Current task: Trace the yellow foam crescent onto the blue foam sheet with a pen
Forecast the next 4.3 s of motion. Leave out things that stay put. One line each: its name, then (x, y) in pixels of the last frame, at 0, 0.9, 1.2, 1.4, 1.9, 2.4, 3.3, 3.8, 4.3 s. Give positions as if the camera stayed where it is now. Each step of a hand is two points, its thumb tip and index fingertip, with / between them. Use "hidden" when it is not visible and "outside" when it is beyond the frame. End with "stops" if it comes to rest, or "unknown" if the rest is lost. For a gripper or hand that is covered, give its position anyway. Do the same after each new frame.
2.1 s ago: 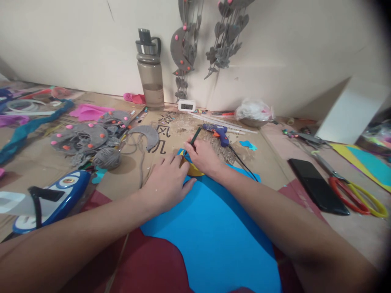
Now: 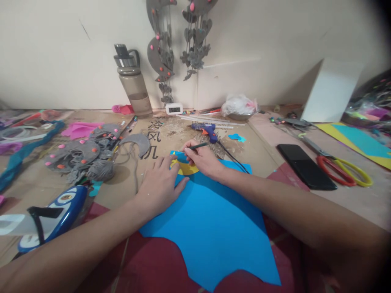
left hand: (186, 177)/(180, 170) (190, 183)/(184, 174) (191, 183)/(185, 175) (191, 182)/(186, 174) (191, 182)/(185, 174) (190, 182)/(185, 175) (191, 181)/(185, 175) (194, 186)/(186, 175) (195, 187)/(188, 174)

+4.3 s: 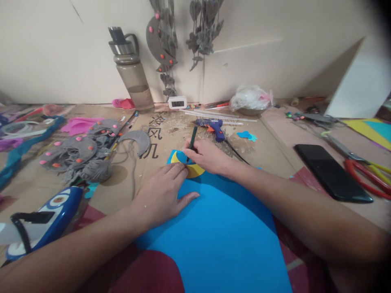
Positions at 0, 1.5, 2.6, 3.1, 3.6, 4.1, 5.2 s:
left hand: (198, 193)/(190, 177) (200, 196)/(193, 174) (208, 199)/(194, 174) (208, 199)/(194, 175) (209, 199)/(194, 175) (209, 199)/(194, 174) (210, 198)/(195, 172)

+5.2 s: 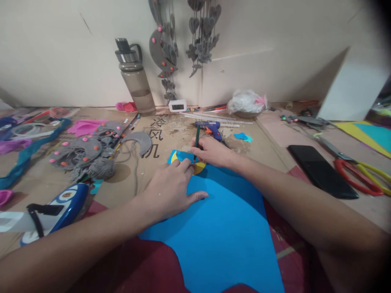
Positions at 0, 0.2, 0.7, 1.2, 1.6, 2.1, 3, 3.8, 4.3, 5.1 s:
dark green pen: (197, 142) (197, 143) (199, 144) (202, 143) (203, 143) (203, 143) (207, 142) (208, 142) (209, 142) (213, 141)
left hand: (207, 194)/(194, 170) (208, 194)/(194, 170) (209, 193)/(193, 171) (208, 193)/(193, 170) (209, 193)/(194, 170) (208, 191)/(197, 169) (211, 192)/(198, 169) (212, 192)/(200, 165) stops
right hand: (190, 150)/(193, 156) (191, 150)/(193, 156) (192, 150)/(195, 156) (195, 150)/(197, 155) (196, 150)/(197, 154) (196, 150)/(198, 154) (200, 149)/(202, 153) (201, 149)/(204, 153) (202, 149)/(205, 153) (205, 148)/(208, 151)

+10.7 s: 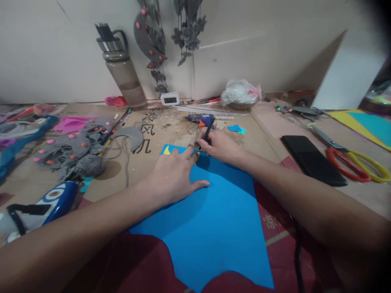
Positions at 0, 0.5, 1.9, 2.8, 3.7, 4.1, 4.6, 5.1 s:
dark green pen: (206, 135) (206, 135) (207, 135) (213, 129) (204, 137) (208, 133) (210, 139) (209, 144)
left hand: (210, 182)/(197, 157) (210, 182)/(197, 157) (211, 181)/(197, 156) (202, 173)/(193, 158) (198, 185)/(192, 164) (201, 184)/(195, 161) (202, 186)/(194, 161) (203, 187)/(196, 162)
right hand: (199, 140)/(200, 145) (199, 140)/(200, 144) (200, 140)/(201, 145) (199, 131)/(202, 136) (190, 139)/(192, 142) (195, 133)/(198, 138) (199, 141)/(201, 145) (200, 145)/(200, 148)

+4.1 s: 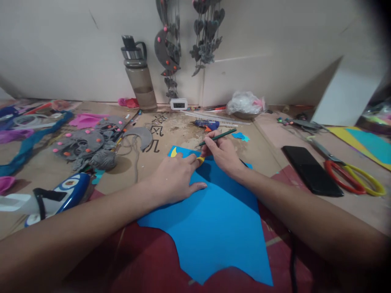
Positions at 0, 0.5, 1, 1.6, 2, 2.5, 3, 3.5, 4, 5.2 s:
dark green pen: (216, 138) (217, 143) (215, 148) (224, 144) (219, 145) (218, 145) (218, 145) (217, 145) (223, 139) (215, 143)
right hand: (204, 137)/(206, 141) (207, 144)/(208, 148) (208, 148)/(207, 151) (211, 144)/(211, 147) (210, 144)/(211, 151) (209, 147)/(210, 151) (208, 147)/(209, 151) (208, 146)/(209, 151) (211, 140)/(211, 145) (206, 147)/(205, 149)

